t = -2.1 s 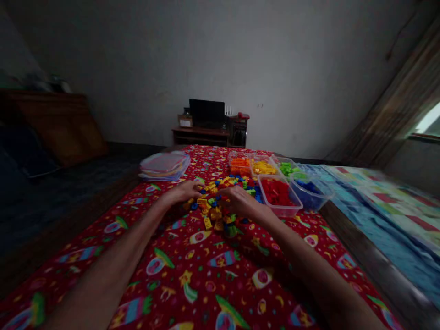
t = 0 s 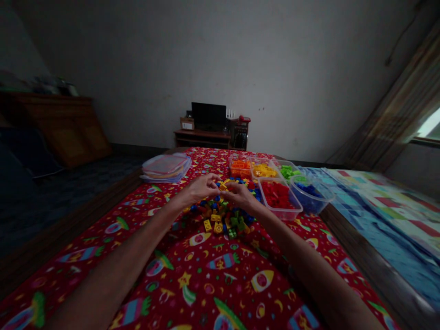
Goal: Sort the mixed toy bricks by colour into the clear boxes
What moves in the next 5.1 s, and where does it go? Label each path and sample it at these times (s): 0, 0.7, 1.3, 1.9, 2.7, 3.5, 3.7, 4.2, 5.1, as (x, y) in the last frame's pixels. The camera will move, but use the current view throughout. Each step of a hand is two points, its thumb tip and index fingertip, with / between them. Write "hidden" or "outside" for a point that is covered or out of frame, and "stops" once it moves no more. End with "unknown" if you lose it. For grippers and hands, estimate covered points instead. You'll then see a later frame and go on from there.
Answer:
yellow toy brick: (223, 188) (259, 163) hidden hidden hidden hidden hidden hidden hidden
orange toy bricks: hidden hidden hidden hidden hidden (219, 189) (223, 192) (236, 183) hidden
left hand: (222, 193)/(222, 182) (212, 185)/(213, 184) (205, 190)/(205, 185) (217, 196)/(217, 195) (209, 194)/(208, 191) (222, 182)/(225, 185) (220, 174)/(232, 187) (215, 170)/(220, 173) (211, 191)/(212, 187)
right hand: (218, 193)/(221, 192) (259, 164)/(260, 166) (230, 195)/(228, 195) (236, 195)/(231, 194) (225, 205)/(223, 204) (229, 194)/(222, 188) (225, 198)/(218, 189) (236, 187)/(231, 179) (241, 184)/(235, 181)

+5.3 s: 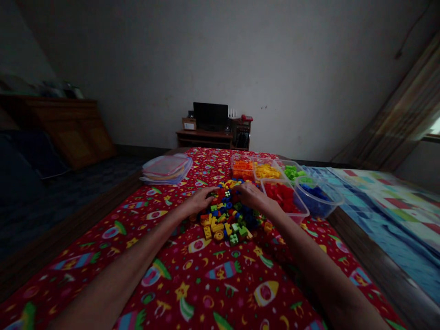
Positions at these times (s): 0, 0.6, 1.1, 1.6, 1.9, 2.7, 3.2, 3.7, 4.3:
left hand: (217, 199)/(221, 191) (226, 197)/(233, 189) (223, 202)/(231, 192) (229, 191)/(228, 196) (233, 190)/(232, 195) (220, 195)/(223, 192) (204, 204)/(207, 195) (207, 207)/(213, 203) (213, 193)/(212, 195)
right hand: (242, 196)/(233, 193) (243, 180)/(247, 190) (247, 197)/(242, 191) (236, 197)/(234, 195) (229, 197)/(230, 198) (306, 180)/(308, 178) (240, 203)/(237, 200) (232, 209)/(227, 210) (254, 192)/(247, 192)

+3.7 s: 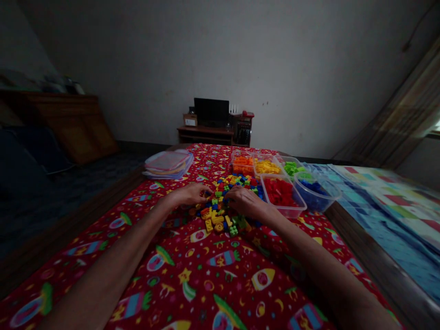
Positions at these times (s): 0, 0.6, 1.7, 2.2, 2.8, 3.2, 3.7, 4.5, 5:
green toy brick: hidden hidden hidden hidden hidden hidden hidden (246, 186) (236, 188)
left hand: (207, 200)/(213, 197) (214, 187)/(212, 189) (220, 186)/(223, 186) (225, 190)/(229, 189) (249, 232)/(257, 228) (245, 225)/(253, 216) (226, 199)/(229, 193) (229, 189)/(226, 188) (232, 186)/(230, 178)
right hand: (232, 202)/(227, 203) (253, 186)/(246, 187) (264, 176)/(259, 176) (284, 164)/(282, 166) (284, 184)/(279, 188) (280, 186)/(267, 184) (262, 180)/(257, 183) (245, 189)/(244, 191) (236, 193)/(230, 192)

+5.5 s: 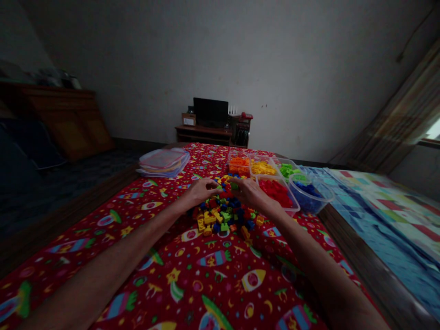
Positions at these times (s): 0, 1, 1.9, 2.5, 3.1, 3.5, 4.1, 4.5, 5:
bunch of blue toy bricks: hidden hidden hidden hidden hidden hidden (230, 196) (231, 185) (226, 187)
left hand: (224, 190)/(219, 191) (213, 180)/(214, 190) (242, 230)/(252, 229) (220, 194)/(222, 196) (224, 199)/(225, 195) (225, 201)/(224, 198) (224, 195)/(221, 194) (225, 188)/(223, 186) (225, 187)/(222, 186)
right hand: (234, 191)/(228, 189) (286, 153)/(287, 148) (246, 171)/(241, 173) (240, 188)/(234, 192) (234, 196)/(229, 195) (237, 190)/(236, 193) (235, 204)/(226, 193) (233, 190)/(224, 181) (230, 192)/(224, 190)

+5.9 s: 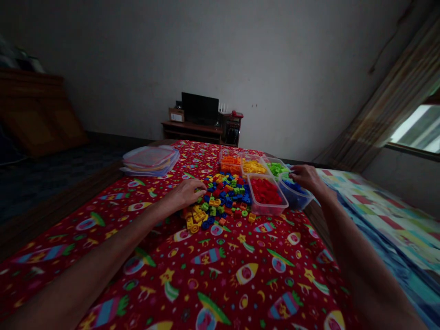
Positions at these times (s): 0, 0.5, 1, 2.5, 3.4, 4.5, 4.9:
left hand: (205, 192)/(206, 194) (189, 198)/(190, 189) (211, 217)/(206, 191) (223, 203)/(220, 197) (222, 201)/(221, 205) (214, 206)/(219, 195) (208, 196)/(212, 195)
right hand: (291, 173)/(289, 170) (232, 207)/(229, 208) (227, 199)/(220, 196) (230, 201)/(225, 197) (289, 174)/(291, 169) (239, 195)/(235, 197) (234, 201)/(229, 202)

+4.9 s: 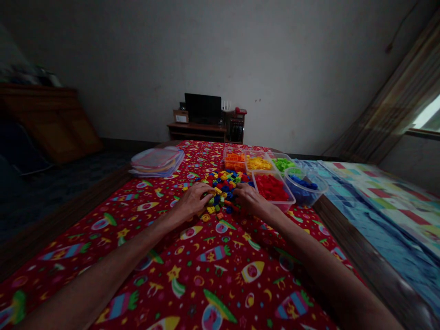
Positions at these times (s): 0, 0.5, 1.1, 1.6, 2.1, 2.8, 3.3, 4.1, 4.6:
blue toy brick: hidden hidden hidden (238, 184) (304, 163) hidden hidden hidden hidden
red toy brick: hidden hidden hidden hidden hidden hidden (224, 183) (260, 164) hidden
left hand: (212, 194)/(216, 193) (206, 191)/(210, 189) (227, 191)/(232, 188) (235, 182)/(231, 171) (203, 171)/(207, 171) (215, 184)/(217, 182) (220, 183)/(219, 184) (212, 174)/(215, 174) (206, 180)/(209, 176)
right hand: (238, 198)/(234, 199) (238, 193)/(232, 191) (241, 199)/(233, 195) (240, 190)/(237, 189) (304, 167)/(304, 160) (234, 187)/(230, 189) (233, 185)/(232, 187) (258, 167)/(255, 163) (264, 162)/(262, 165)

